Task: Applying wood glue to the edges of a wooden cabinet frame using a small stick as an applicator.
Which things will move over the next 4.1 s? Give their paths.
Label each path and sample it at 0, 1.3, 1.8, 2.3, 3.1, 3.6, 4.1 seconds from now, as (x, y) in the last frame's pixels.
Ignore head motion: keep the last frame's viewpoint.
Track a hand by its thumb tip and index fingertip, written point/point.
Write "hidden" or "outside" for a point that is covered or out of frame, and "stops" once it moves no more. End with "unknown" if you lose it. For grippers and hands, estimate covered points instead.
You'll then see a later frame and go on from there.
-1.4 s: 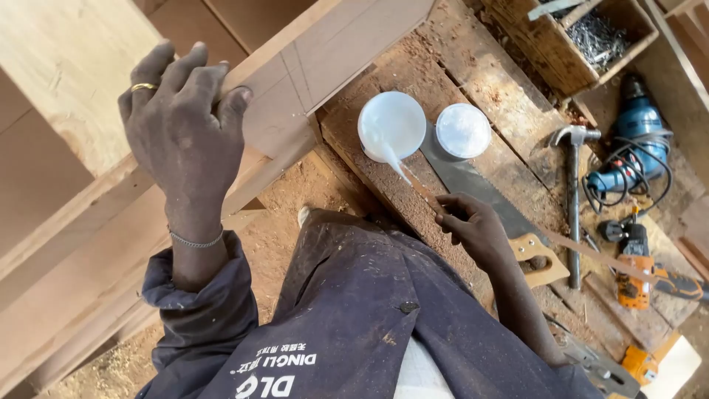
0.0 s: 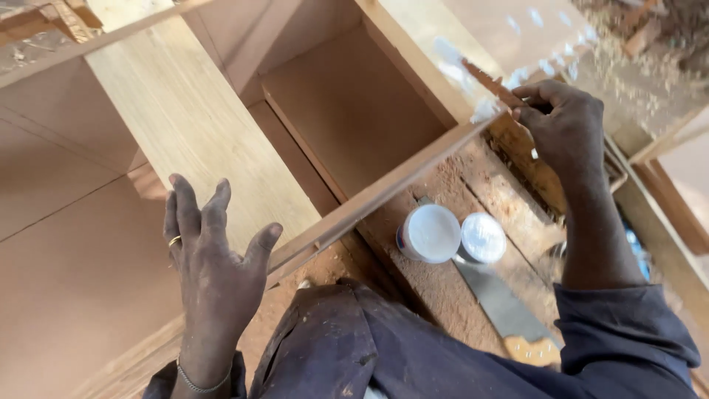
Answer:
thin wooden glue applicator stick: (498, 90) hidden hidden hidden hidden outside hidden
left hand: (275, 224)/(223, 180) (278, 214)/(244, 182) (272, 213)/(240, 182) (268, 202)/(233, 177) (269, 205)/(237, 180) stops

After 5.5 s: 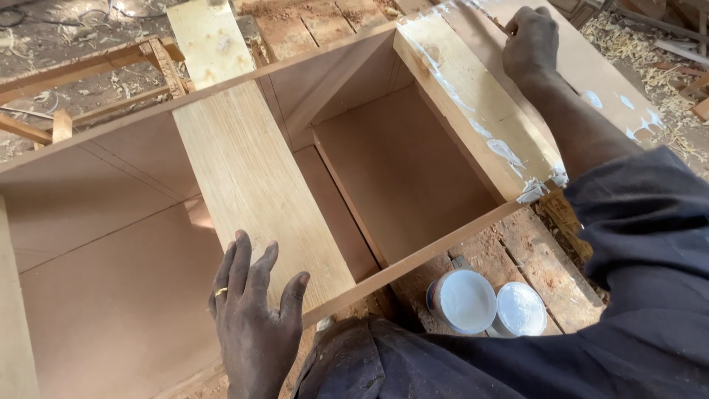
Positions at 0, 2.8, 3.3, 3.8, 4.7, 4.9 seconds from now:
thin wooden glue applicator stick: (505, 31) (465, 352) (471, 376) (539, 338) (620, 150) (617, 142)
right hand: (524, 39)/(509, 35) (457, 365)/(468, 360) (473, 371)/(468, 356) (545, 348)/(516, 325) (627, 169)/(624, 156) (628, 152)/(618, 147)

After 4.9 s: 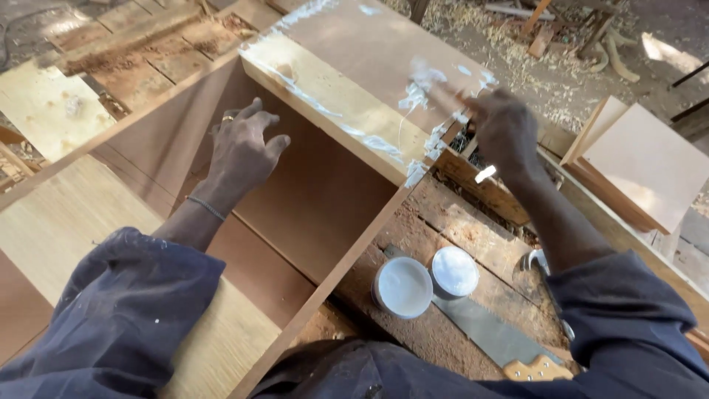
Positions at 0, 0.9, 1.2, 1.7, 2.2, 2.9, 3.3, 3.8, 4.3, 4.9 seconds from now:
thin wooden glue applicator stick: (465, 102) (428, 55) (419, 53) (435, 53) (425, 39) (532, 202) (471, 330) (424, 345) (420, 345) (435, 348)
left hand: (285, 141)/(276, 123) (288, 142)/(280, 128) (287, 141)/(280, 127) (289, 144)/(283, 130) (289, 146)/(284, 132) (315, 166)/(308, 148) (318, 175)/(292, 177) (313, 174)/(291, 175) (316, 183)/(309, 167) (314, 187)/(308, 170)
right hand: (476, 108)/(468, 106) (426, 56)/(425, 54) (429, 67)/(427, 54) (452, 71)/(446, 56) (430, 57)/(429, 42) (539, 234)/(530, 231) (498, 351)/(489, 335) (436, 382)/(435, 362) (427, 371)/(423, 356) (451, 364)/(421, 359)

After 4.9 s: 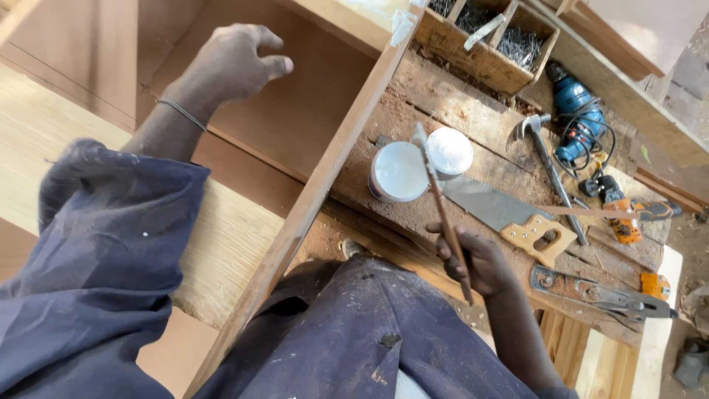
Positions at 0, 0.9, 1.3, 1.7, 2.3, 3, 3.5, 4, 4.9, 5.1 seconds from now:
thin wooden glue applicator stick: (443, 216) outside outside outside outside outside outside outside outside outside
right hand: (459, 227)/(430, 229) (497, 14)/(488, 12) outside outside outside outside outside outside outside outside

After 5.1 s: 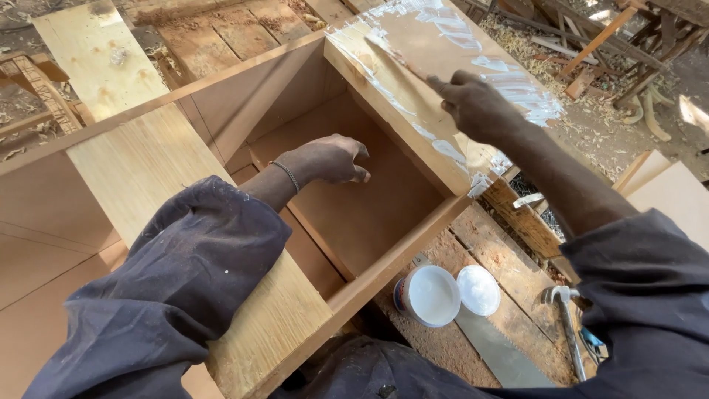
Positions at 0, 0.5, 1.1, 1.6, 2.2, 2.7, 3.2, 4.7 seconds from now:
thin wooden glue applicator stick: (419, 74) (455, 115) (494, 157) (544, 222) (515, 342) (459, 353) (458, 368) (465, 360)
left hand: (367, 176)/(364, 154) (364, 174)/(365, 157) (365, 176)/(365, 159) (369, 181)/(364, 160) (377, 208)/(375, 185) (369, 207)/(368, 182) (367, 210)/(368, 184) (368, 215)/(373, 188)
right hand: (442, 105)/(430, 75) (472, 147)/(463, 122) (504, 175)/(491, 156) (545, 246)/(524, 217) (548, 359)/(534, 345) (470, 395)/(472, 368) (451, 393)/(457, 363) (478, 377)/(448, 358)

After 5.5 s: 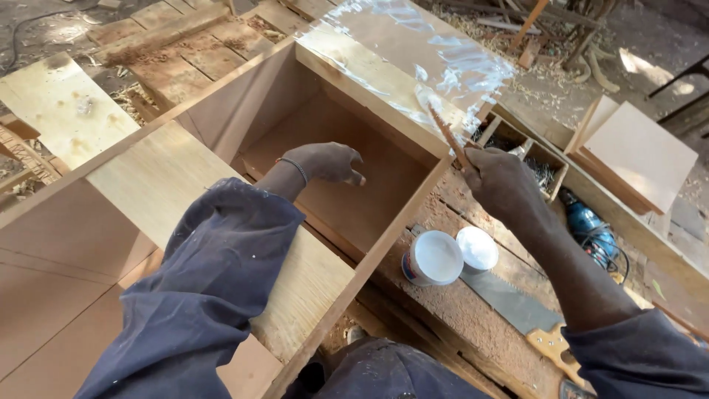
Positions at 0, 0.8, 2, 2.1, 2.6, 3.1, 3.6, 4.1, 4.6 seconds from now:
thin wooden glue applicator stick: (452, 142) (388, 92) (328, 68) (314, 70) (364, 64) (425, 78) (580, 223) (467, 286) (454, 290)
right hand: (464, 167)/(463, 152) (391, 112)/(396, 110) (336, 87)/(329, 71) (330, 90)/(323, 65) (373, 87)/(370, 60) (435, 94)/(435, 89) (599, 235)/(590, 237) (476, 293)/(469, 288) (465, 320)/(455, 309)

